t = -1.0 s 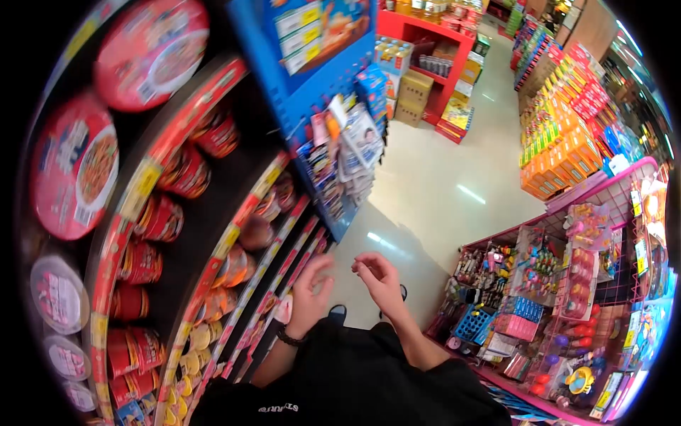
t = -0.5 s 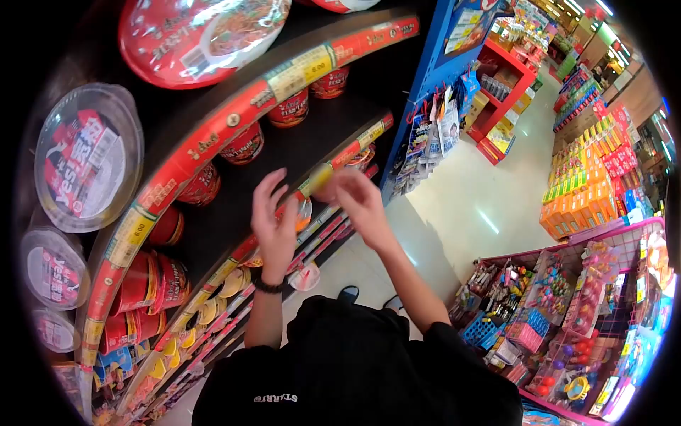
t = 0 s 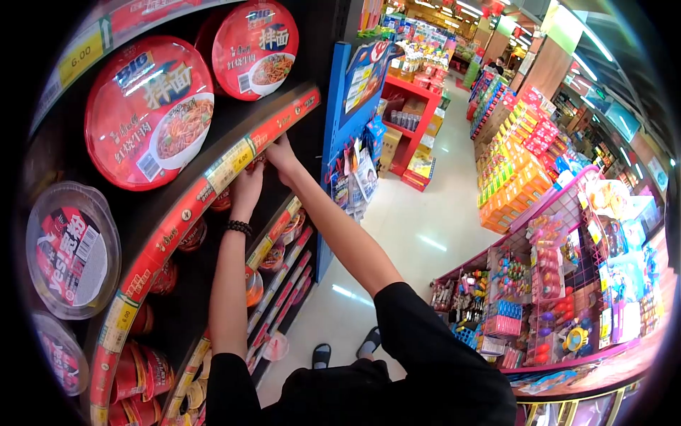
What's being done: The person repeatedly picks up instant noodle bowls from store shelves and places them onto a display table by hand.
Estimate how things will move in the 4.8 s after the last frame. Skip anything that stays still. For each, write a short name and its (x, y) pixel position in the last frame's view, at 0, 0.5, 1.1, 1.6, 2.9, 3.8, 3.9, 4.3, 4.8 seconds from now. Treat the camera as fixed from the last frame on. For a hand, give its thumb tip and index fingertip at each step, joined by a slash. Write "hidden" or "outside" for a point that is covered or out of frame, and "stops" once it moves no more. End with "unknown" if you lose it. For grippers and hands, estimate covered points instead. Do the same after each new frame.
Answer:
red instant noodle bowl: (257, 162) (256, 166) (261, 164) (266, 161) (454, 232) (450, 146) (449, 142) (455, 117) (446, 90)
left hand: (261, 160)/(252, 152) (258, 163)/(251, 155) (260, 150)/(251, 146) (269, 150)/(266, 145) (472, 237)/(460, 208) (459, 140)/(447, 129) (460, 136)/(448, 124) (463, 111)/(454, 101) (449, 85)/(446, 77)
right hand: (253, 139)/(264, 124) (244, 143)/(246, 136) (246, 142)/(254, 125) (273, 142)/(283, 125) (473, 237)/(473, 215) (465, 138)/(468, 129) (466, 134)/(468, 127) (469, 110)/(471, 104) (454, 86)/(458, 81)

